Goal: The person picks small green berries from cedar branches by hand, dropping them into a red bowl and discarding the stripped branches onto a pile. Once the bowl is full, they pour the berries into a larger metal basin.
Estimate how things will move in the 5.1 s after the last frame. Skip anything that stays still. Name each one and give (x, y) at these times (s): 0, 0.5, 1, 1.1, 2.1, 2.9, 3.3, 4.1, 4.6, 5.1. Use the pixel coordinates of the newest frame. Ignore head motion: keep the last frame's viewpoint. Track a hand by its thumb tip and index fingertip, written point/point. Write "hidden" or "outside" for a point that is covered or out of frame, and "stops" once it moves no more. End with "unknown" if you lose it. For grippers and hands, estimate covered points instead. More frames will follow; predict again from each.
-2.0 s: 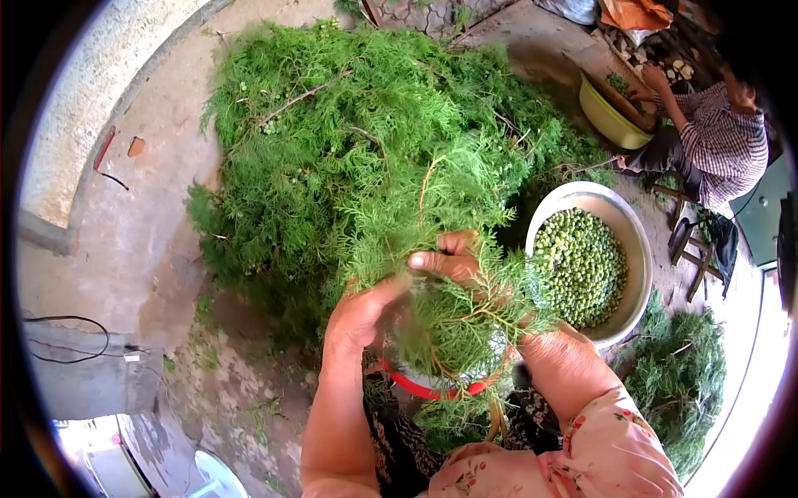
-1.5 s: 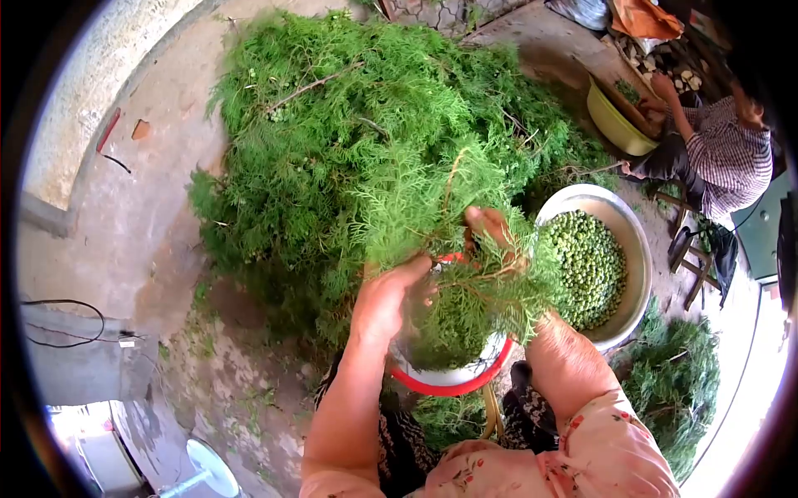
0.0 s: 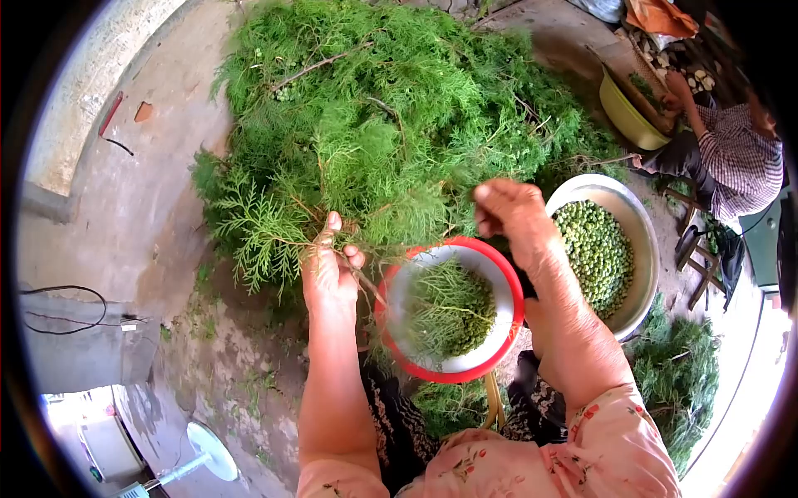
cedar branch with thin tan stem: (349, 230) (352, 221) (345, 218) (340, 212) (352, 209) (594, 155) (692, 376) hidden hidden hidden
cedar branch with thick hooked stem: hidden hidden hidden hidden hidden (463, 211) (463, 211) (463, 211) (450, 214) (436, 220)
left hand: (331, 213)/(333, 219) (341, 217)/(343, 216) (314, 216)/(315, 220) (311, 219)/(310, 220) (378, 214)/(381, 205) (365, 225)/(369, 216) (308, 228)/(310, 224) (287, 216)/(292, 214) (284, 211)/(292, 208) (232, 241)/(237, 239)
right hand: (474, 192)/(467, 200) (418, 245)/(410, 249) (441, 237)/(438, 230) (456, 222)/(451, 215) (427, 257)/(426, 202) (629, 239)/(634, 217) (682, 398)/(690, 402) (508, 184)/(506, 183) (483, 211)/(480, 211) (491, 208)/(485, 212)

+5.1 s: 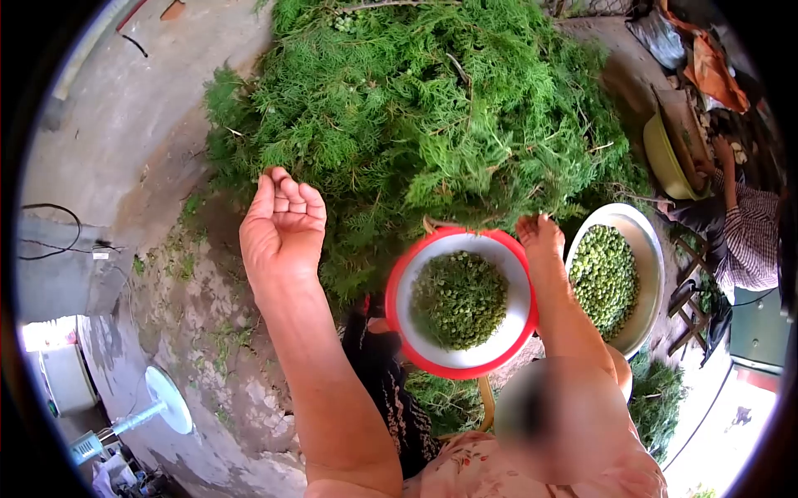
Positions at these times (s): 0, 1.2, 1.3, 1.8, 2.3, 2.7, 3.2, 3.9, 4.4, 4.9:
cedar branch with forked reddish stem: (486, 156) (486, 156) (486, 156) (491, 161) (465, 103) (475, 77) (509, 171) (618, 241) (643, 234) (636, 235)
cedar branch with thick hooked stem: (493, 209) (476, 220) (474, 218) (467, 213) (467, 213) (467, 213) hidden hidden hidden hidden
left hand: (260, 176)/(268, 174) (304, 160)/(316, 156) (308, 159)/(319, 157) (303, 160)/(315, 155) (302, 163)/(311, 160) (296, 164)/(304, 159) (451, 189)/(447, 163) (563, 235)/(564, 229) (509, 214)/(518, 210) (573, 247)/(555, 248)
right hand: (543, 213)/(535, 214) (489, 234)/(480, 245) (494, 217)/(486, 215) (483, 203)/(480, 197) (485, 125)/(494, 122) (475, 83)/(475, 87) (501, 189)/(501, 204) (568, 225)/(567, 239) (612, 209)/(616, 224) (586, 217)/(601, 236)

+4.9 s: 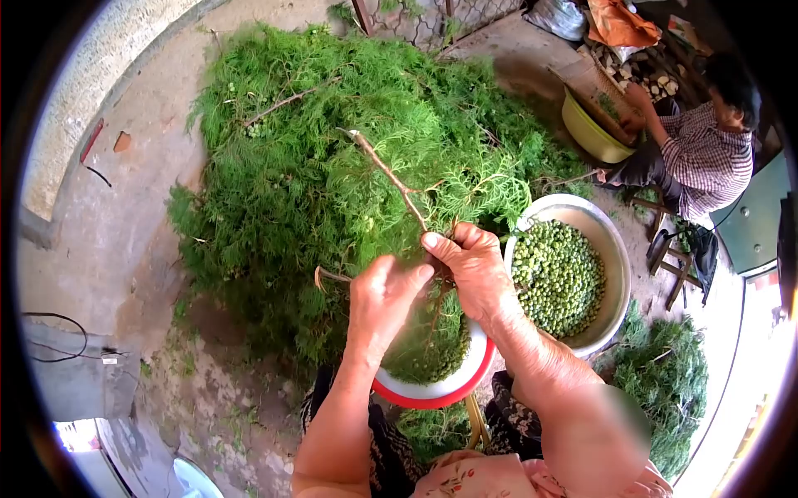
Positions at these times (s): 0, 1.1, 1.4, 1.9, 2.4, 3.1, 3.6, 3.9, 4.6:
cedar branch with forked reddish stem: (430, 243) (439, 236) (449, 238) (446, 220) (452, 220) (444, 211) (423, 242) (416, 241) (396, 252)
left hand: (422, 267)/(414, 273) (412, 287)/(412, 282) (413, 301)/(423, 289) (396, 319)/(391, 308) (419, 333)/(382, 331) (368, 272)/(364, 260) (374, 253)/(363, 237) (364, 249)/(360, 245) (390, 259)/(377, 253)
right hand: (427, 239)/(446, 249) (471, 218)/(459, 223) (488, 192)/(485, 197) (475, 197)/(498, 202) (481, 195)/(498, 187) (496, 197)/(475, 196) (455, 214)/(437, 213) (443, 216)/(429, 221) (396, 249)/(404, 245)

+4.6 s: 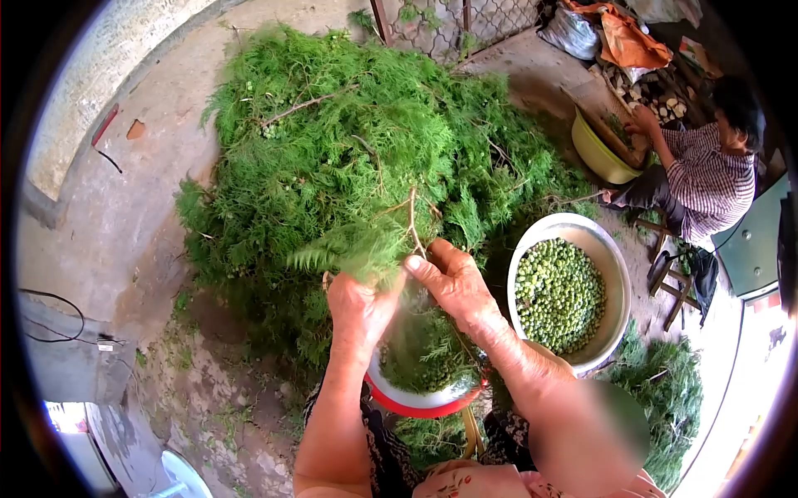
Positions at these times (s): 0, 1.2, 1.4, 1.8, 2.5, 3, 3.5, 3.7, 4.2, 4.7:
cedar branch with forked reddish stem: (411, 261) (468, 260) (470, 264) (514, 274) (490, 433) (457, 463) (490, 437) (494, 430) (490, 441) (484, 436)
left hand: (404, 268)/(392, 262) (436, 307)/(433, 323) (434, 321)/(431, 335) (408, 355)/(413, 353) (433, 486)/(449, 456) (437, 478)/(441, 462) (352, 470)/(344, 460) (461, 460)/(457, 452) (460, 463)/(455, 457) (391, 467)/(399, 459)
right hand: (411, 259)/(417, 255) (484, 220)/(483, 231) (488, 225)/(488, 238) (569, 214)/(555, 224) (553, 366)/(546, 367) (499, 420)/(492, 413) (519, 410)/(515, 394) (506, 415)/(501, 406) (500, 427)/(495, 427) (507, 412)/(499, 411)

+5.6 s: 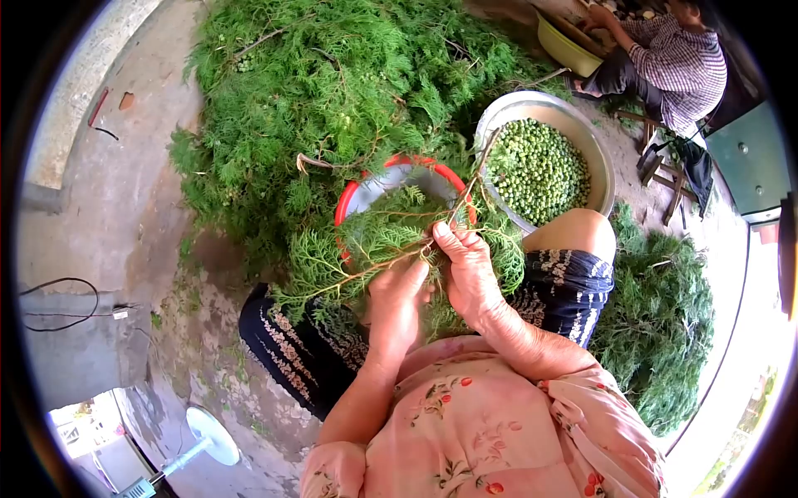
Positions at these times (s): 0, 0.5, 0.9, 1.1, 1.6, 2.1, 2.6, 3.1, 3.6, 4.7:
cedar branch with forked reddish stem: (418, 249) (425, 249) (444, 245) (447, 238) (446, 231) (441, 233) (439, 238) (479, 230) (466, 223) (337, 222)
left hand: (415, 262)/(419, 256) (432, 290)/(439, 293) (355, 255)/(368, 257) (387, 246)/(396, 258) (422, 256)/(412, 253) (404, 250)/(405, 252) (329, 245)/(344, 252) (353, 224)/(360, 232) (364, 232)/(364, 221) (321, 239)/(326, 235)
right hand: (441, 227)/(437, 228) (443, 215)/(440, 221) (442, 222)/(439, 226) (433, 228)/(431, 235) (417, 236)/(414, 246) (411, 240)/(408, 250) (452, 209)/(442, 217) (506, 190)/(494, 192) (477, 198)/(463, 201) (394, 316)/(375, 300)

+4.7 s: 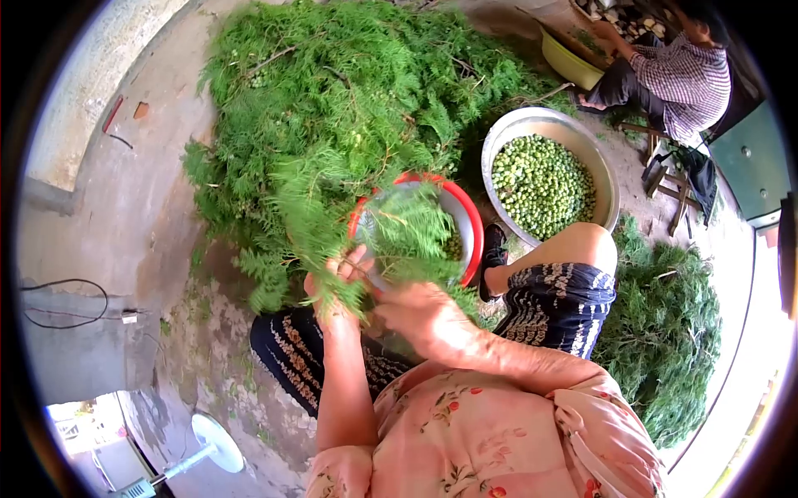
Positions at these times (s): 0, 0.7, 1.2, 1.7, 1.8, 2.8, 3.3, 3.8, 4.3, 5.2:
cedar branch with forked reddish stem: (349, 237) (336, 267) (347, 258) (376, 248) (378, 246) (489, 230) (501, 211) (641, 171) (672, 318) hidden
left hand: (333, 253)/(338, 249) (310, 255)/(319, 251) (346, 258)/(348, 263) (388, 267)/(375, 253) (392, 268)/(383, 252) (366, 274)/(366, 257) (324, 266)/(323, 265) (328, 265)/(330, 265) (342, 262)/(342, 261) (262, 212)/(267, 211)
right hand: (402, 326)/(384, 311) (424, 332)/(413, 322) (456, 252)/(447, 250) (487, 208)/(482, 195) (490, 197)/(486, 183) (561, 214)/(558, 201) (568, 208)/(570, 212) (655, 217)/(646, 221) (693, 320)/(692, 322) (420, 208)/(418, 206)

